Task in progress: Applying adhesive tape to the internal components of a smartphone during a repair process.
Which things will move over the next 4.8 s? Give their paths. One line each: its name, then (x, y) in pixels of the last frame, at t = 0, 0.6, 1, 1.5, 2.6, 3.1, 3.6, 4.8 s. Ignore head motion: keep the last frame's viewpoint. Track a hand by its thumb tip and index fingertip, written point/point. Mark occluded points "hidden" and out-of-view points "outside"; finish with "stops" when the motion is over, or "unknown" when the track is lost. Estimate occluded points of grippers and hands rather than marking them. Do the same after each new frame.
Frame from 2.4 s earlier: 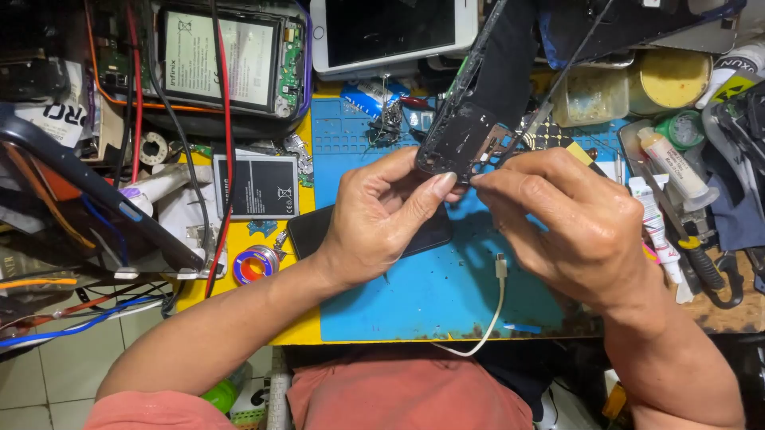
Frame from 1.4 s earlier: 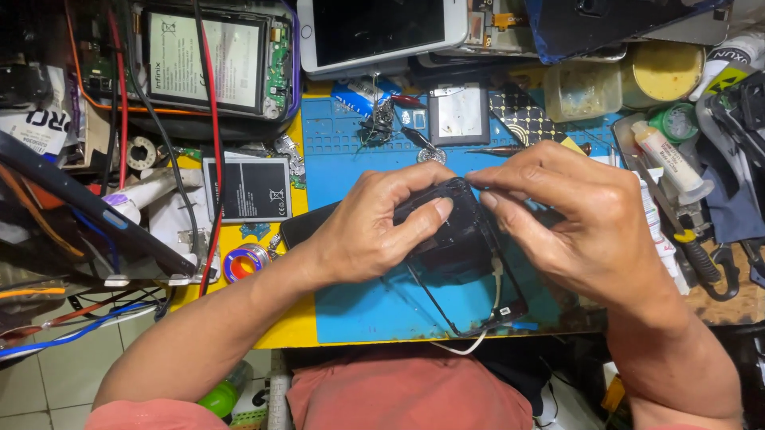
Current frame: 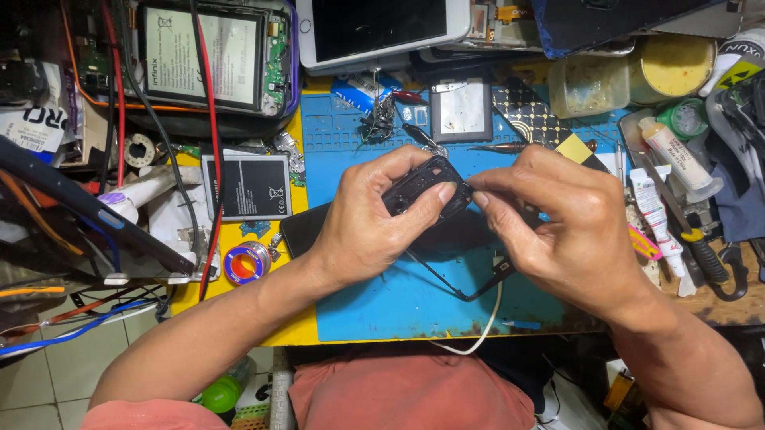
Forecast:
black plastic smartphone mid-frame: (452, 227) (459, 227) (455, 230) (456, 231) (455, 215) (450, 200) (448, 206) (448, 207)
left hand: (447, 186)/(443, 188) (447, 184)/(446, 187) (448, 190)/(447, 190) (451, 189)/(448, 190) (445, 183)/(436, 185) (430, 177)/(436, 142) (442, 187)/(449, 163) (442, 183)/(448, 162)
right hand: (480, 193)/(475, 183) (478, 196)/(470, 179) (478, 196)/(468, 184) (479, 190)/(468, 180) (495, 175)/(482, 161) (474, 163)/(457, 142) (480, 171)/(461, 164) (478, 178)/(456, 160)

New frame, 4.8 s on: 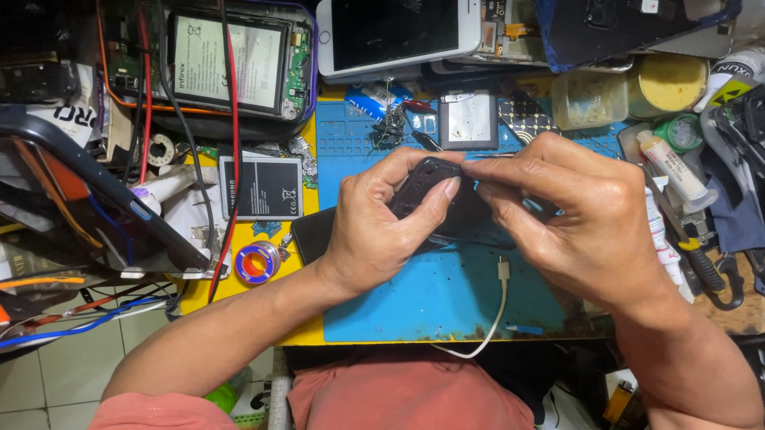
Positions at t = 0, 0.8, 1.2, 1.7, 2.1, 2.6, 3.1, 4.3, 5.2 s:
black plastic smartphone mid-frame: (457, 209) (455, 211) (474, 218) (467, 229) (463, 228) (458, 221) (467, 223) (467, 236) (466, 237)
left hand: (451, 186)/(457, 166) (452, 185)/(462, 164) (457, 191)/(470, 171) (457, 195)/(459, 187) (454, 193)/(454, 186) (450, 186)/(445, 186) (445, 184)/(456, 175) (455, 199)/(454, 196) (457, 198)/(453, 199)
right hand: (486, 182)/(466, 164) (493, 177)/(477, 169) (523, 164)/(511, 155) (495, 195)/(477, 177) (474, 196)/(470, 184) (475, 185)/(465, 168) (502, 164)/(498, 157) (476, 198)/(477, 197) (487, 199)/(479, 188)

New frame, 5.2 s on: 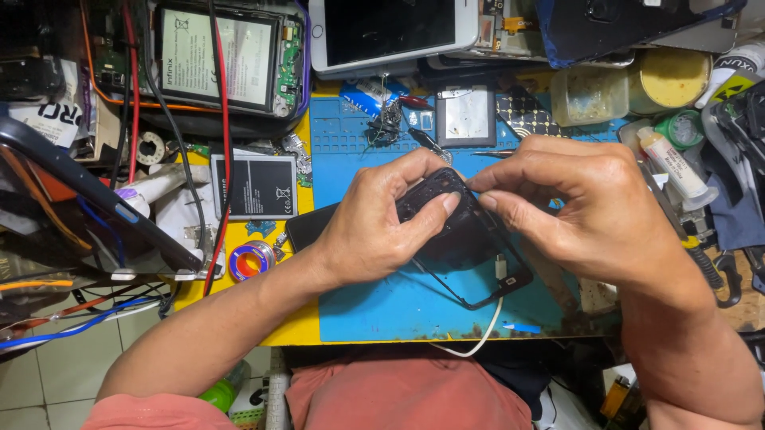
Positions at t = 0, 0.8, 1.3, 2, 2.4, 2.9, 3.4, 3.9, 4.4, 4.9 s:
right hand: (484, 198)/(476, 186) (473, 186)/(470, 177) (473, 194)/(472, 187) (474, 198)/(474, 181) (480, 184)/(478, 179) (479, 195)/(481, 189) (476, 200)/(478, 200) (469, 191)/(473, 184) (481, 185)/(483, 180) (474, 196)/(475, 188)

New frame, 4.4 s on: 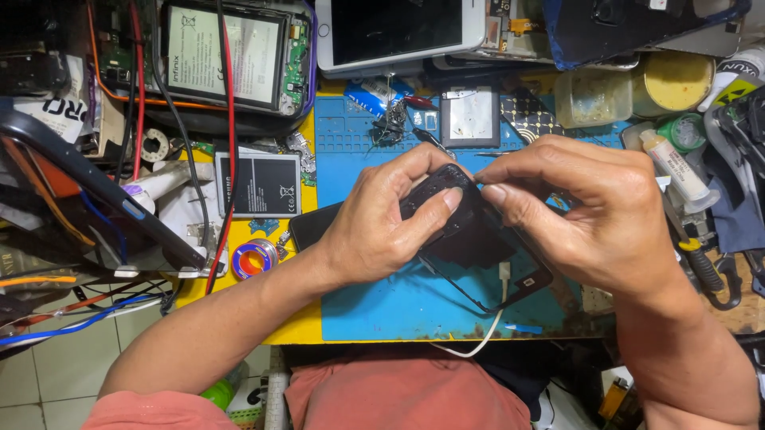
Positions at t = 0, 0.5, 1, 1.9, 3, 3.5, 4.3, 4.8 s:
black plastic smartphone mid-frame: (475, 238) (478, 247) (495, 262) (490, 281) (463, 263) (448, 250) (440, 255) (434, 258)
left hand: (453, 193)/(459, 190) (458, 201)/(445, 188) (464, 203)/(465, 195) (467, 216)/(459, 205) (459, 199)/(460, 178) (459, 187)/(457, 174) (460, 198)/(459, 185) (461, 196)/(460, 179)
right hand: (486, 186)/(488, 181) (479, 196)/(480, 188) (478, 195)/(490, 203) (482, 192)/(497, 219) (593, 176)/(504, 138) (493, 187)/(491, 178) (477, 195)/(481, 179) (512, 175)/(506, 167)

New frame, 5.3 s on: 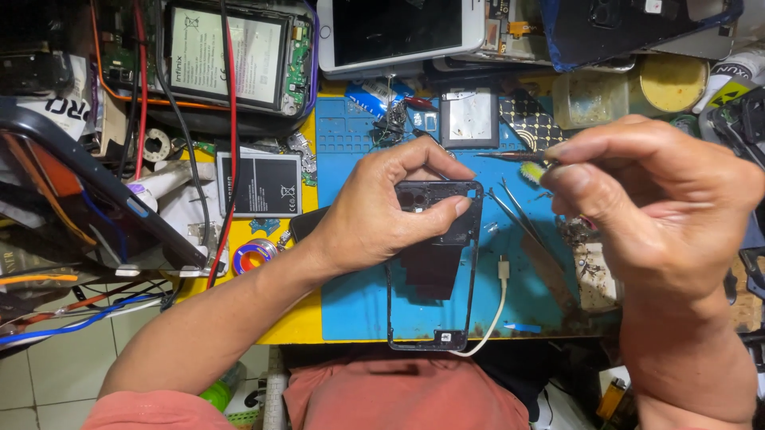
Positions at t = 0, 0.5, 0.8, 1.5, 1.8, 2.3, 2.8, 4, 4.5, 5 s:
black plastic smartphone mid-frame: (432, 264) (430, 268) (425, 272) (430, 275) (429, 266) (427, 263) (417, 276) (407, 279) (419, 280) (431, 254)
left hand: (465, 205)/(468, 183) (460, 207)/(460, 181) (454, 208)/(453, 176) (461, 221)/(461, 203) (466, 207)/(469, 185) (461, 207)/(459, 176) (462, 210)/(459, 186) (463, 221)/(463, 199) (469, 219)/(467, 185) (461, 190)/(478, 168)
right hand: (560, 161)/(564, 155) (488, 195)/(487, 173) (494, 189)/(487, 195) (533, 183)/(560, 198) (543, 170)/(510, 155) (480, 205)/(478, 177) (473, 197)/(483, 199) (476, 223)/(484, 232) (473, 204)/(496, 224) (549, 142)/(530, 93)

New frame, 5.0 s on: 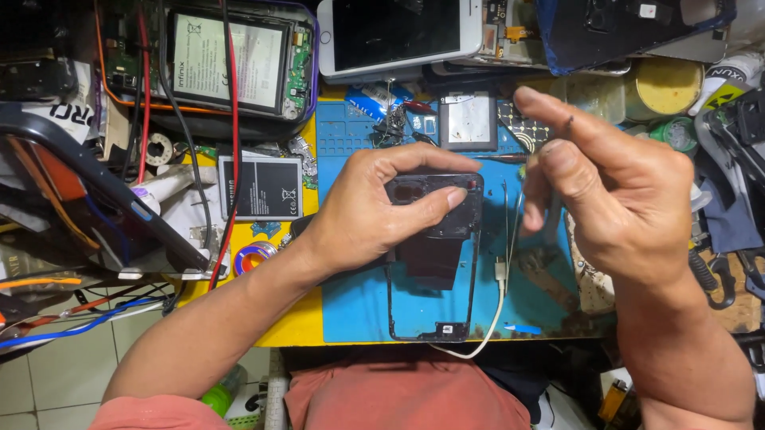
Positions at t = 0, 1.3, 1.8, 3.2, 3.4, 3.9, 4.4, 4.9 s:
black plastic smartphone mid-frame: (432, 256) (422, 234) (421, 238) (414, 239) (416, 241) (417, 243) (422, 237) (414, 244)
left hand: (461, 193)/(477, 171) (447, 166)/(457, 152) (455, 181)/(459, 165) (451, 180)/(460, 164) (452, 185)/(462, 168) (446, 182)/(454, 166) (449, 182)/(472, 162) (449, 187)/(470, 174)
right hand: (547, 145)/(528, 97) (499, 184)/(482, 157) (495, 184)/(476, 166) (490, 180)/(475, 171) (501, 179)/(488, 169) (507, 191)/(488, 168) (497, 181)/(479, 163) (489, 189)/(473, 178)

